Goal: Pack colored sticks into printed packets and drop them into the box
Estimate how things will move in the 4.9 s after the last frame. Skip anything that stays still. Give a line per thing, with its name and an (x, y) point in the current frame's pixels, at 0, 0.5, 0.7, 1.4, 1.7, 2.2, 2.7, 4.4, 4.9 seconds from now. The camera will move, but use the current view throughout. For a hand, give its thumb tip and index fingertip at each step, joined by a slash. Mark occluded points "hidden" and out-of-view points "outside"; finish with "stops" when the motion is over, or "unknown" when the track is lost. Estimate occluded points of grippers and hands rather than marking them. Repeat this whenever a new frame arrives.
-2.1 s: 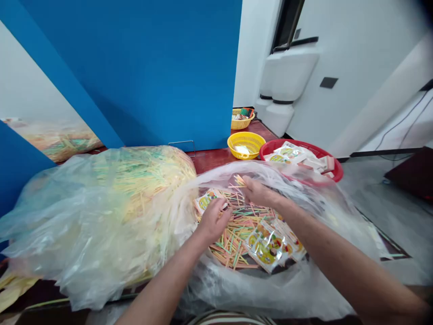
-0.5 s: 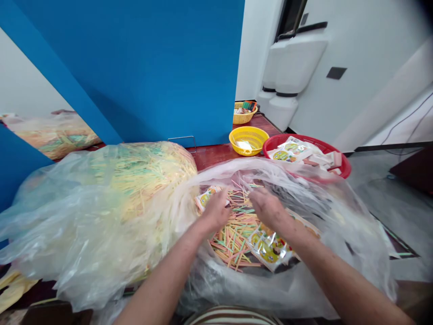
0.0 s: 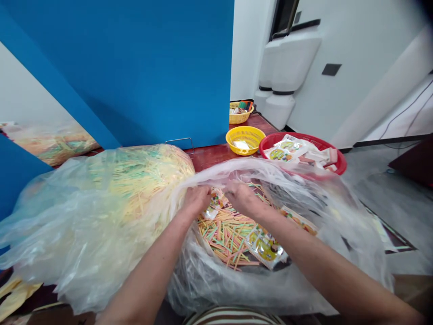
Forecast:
bunch of colored sticks: hidden (236, 183) (216, 190) (218, 203) hidden hidden hidden hidden hidden
printed packet: (212, 208) (209, 211) (211, 208) (212, 220) (216, 229) (228, 245) (255, 247) stops
bunch of colored sticks: hidden hidden hidden hidden hidden hidden hidden (222, 186) (213, 199)
left hand: (211, 195)/(210, 197) (209, 197)/(210, 196) (211, 194)/(214, 193) (216, 211)/(218, 219) (217, 218)/(226, 212) (227, 236)/(231, 228) (210, 203)/(208, 195) (232, 188)/(236, 191) (225, 198)/(229, 206)
right hand: (227, 196)/(231, 204) (234, 190)/(234, 190) (219, 194)/(220, 198) (232, 208)/(219, 212) (227, 215)/(212, 198) (243, 238)/(229, 218) (231, 217)/(226, 211) (226, 207)/(223, 210) (229, 204)/(227, 210)

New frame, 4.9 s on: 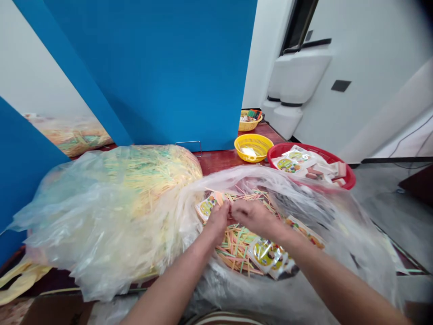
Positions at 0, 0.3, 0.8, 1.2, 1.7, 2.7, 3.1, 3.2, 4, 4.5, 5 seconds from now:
bunch of colored sticks: (221, 200) (235, 216) (258, 197) (246, 201) (232, 207) (236, 185) (236, 192) (234, 191) hidden hidden hidden
printed packet: hidden hidden (217, 209) (217, 210) (221, 212) (223, 216) (222, 220) (223, 218) (236, 236) (254, 252) (254, 252)
left hand: (232, 200)/(235, 209) (245, 223)/(249, 223) (216, 201)/(210, 200) (214, 201)/(212, 201) (222, 206)/(219, 203) (224, 204)/(222, 209) (224, 207)/(223, 214) (223, 209)/(225, 213) (231, 234)/(242, 231) (221, 214)/(220, 203) (222, 213)/(221, 205)
right hand: (236, 207)/(234, 213) (240, 215)/(237, 220) (262, 204)/(259, 207) (253, 216)/(250, 219) (237, 203)/(234, 207) (245, 188)/(239, 186) (246, 194)/(239, 193) (245, 195)/(237, 194) (257, 240)/(245, 214) (261, 212)/(252, 200) unknown

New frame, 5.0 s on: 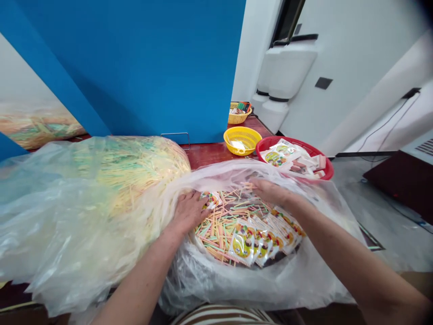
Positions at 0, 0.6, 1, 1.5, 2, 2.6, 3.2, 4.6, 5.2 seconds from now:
bunch of colored sticks: hidden (213, 188) (215, 200) (220, 204) (225, 199) (231, 194) (222, 189) hidden hidden
printed packet: hidden hidden hidden hidden (207, 204) (207, 206) (206, 211) (247, 252) (239, 248)
left hand: (211, 209)/(209, 200) (221, 184)/(224, 187) (217, 190)/(222, 196) (231, 216)/(234, 202) (208, 201)/(203, 197) (206, 199)/(205, 200) (209, 202)/(206, 206) (246, 238)/(250, 237) (210, 207)/(208, 193)

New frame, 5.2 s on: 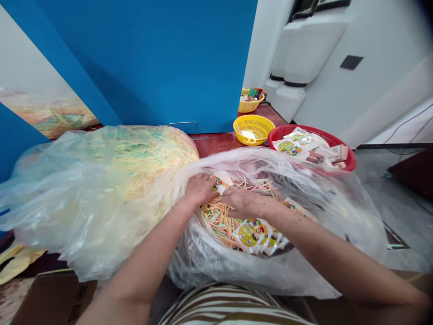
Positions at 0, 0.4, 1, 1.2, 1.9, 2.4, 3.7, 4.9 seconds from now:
bunch of colored sticks: hidden hidden hidden (238, 186) (215, 179) (206, 181) hidden (237, 174)
printed packet: hidden hidden hidden hidden hidden hidden (220, 188) (221, 198)
left hand: (219, 195)/(217, 182) (217, 192)/(216, 181) (217, 191)/(216, 183) (215, 183)/(221, 179) (210, 168)/(214, 173) (215, 176)/(218, 182) (221, 187)/(212, 183) (224, 187)/(224, 195)
right hand: (230, 211)/(227, 207) (230, 213)/(216, 208) (232, 204)/(227, 205) (238, 189)/(234, 191) (230, 189)/(225, 182) (245, 192)/(241, 186) (254, 186)/(253, 195) (245, 178)/(239, 174)

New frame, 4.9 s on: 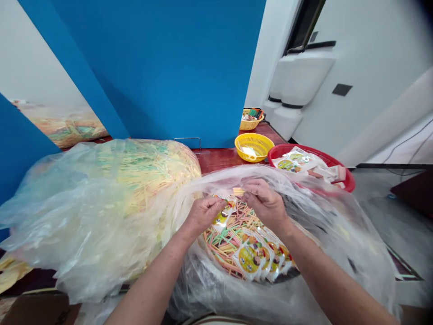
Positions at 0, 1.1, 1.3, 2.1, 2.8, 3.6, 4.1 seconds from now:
stack of filled printed packets: (267, 256) (267, 256) (267, 256) (267, 256) (280, 247) (294, 246) (278, 241)
bunch of colored sticks: (239, 191) (246, 217) (254, 213) hidden hidden hidden hidden
printed packet: (223, 215) (229, 238) (229, 236) (236, 236) (259, 255) hidden hidden
left hand: (226, 204)/(225, 212) (238, 228)/(236, 221) (235, 225)/(229, 229) (231, 227)/(241, 220) (258, 265)/(261, 233) (284, 266)/(278, 216) (271, 257)/(250, 202)
right hand: (247, 196)/(241, 192) (258, 220)/(248, 217) (265, 219)/(258, 213) (265, 230)/(254, 201) (303, 233)/(301, 228) (303, 231)/(292, 218) (312, 221)/(277, 218)

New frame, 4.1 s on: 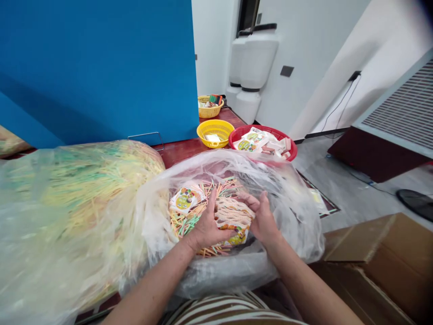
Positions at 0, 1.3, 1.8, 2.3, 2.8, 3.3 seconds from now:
stack of filled printed packets: (234, 217) (266, 209) (286, 203) (420, 215) outside outside
left hand: (235, 232)/(212, 188) (266, 235)/(252, 188) unknown
right hand: (263, 191)/(237, 196) (295, 199)/(269, 189) (304, 187)/(268, 179) outside/(366, 185) outside outside

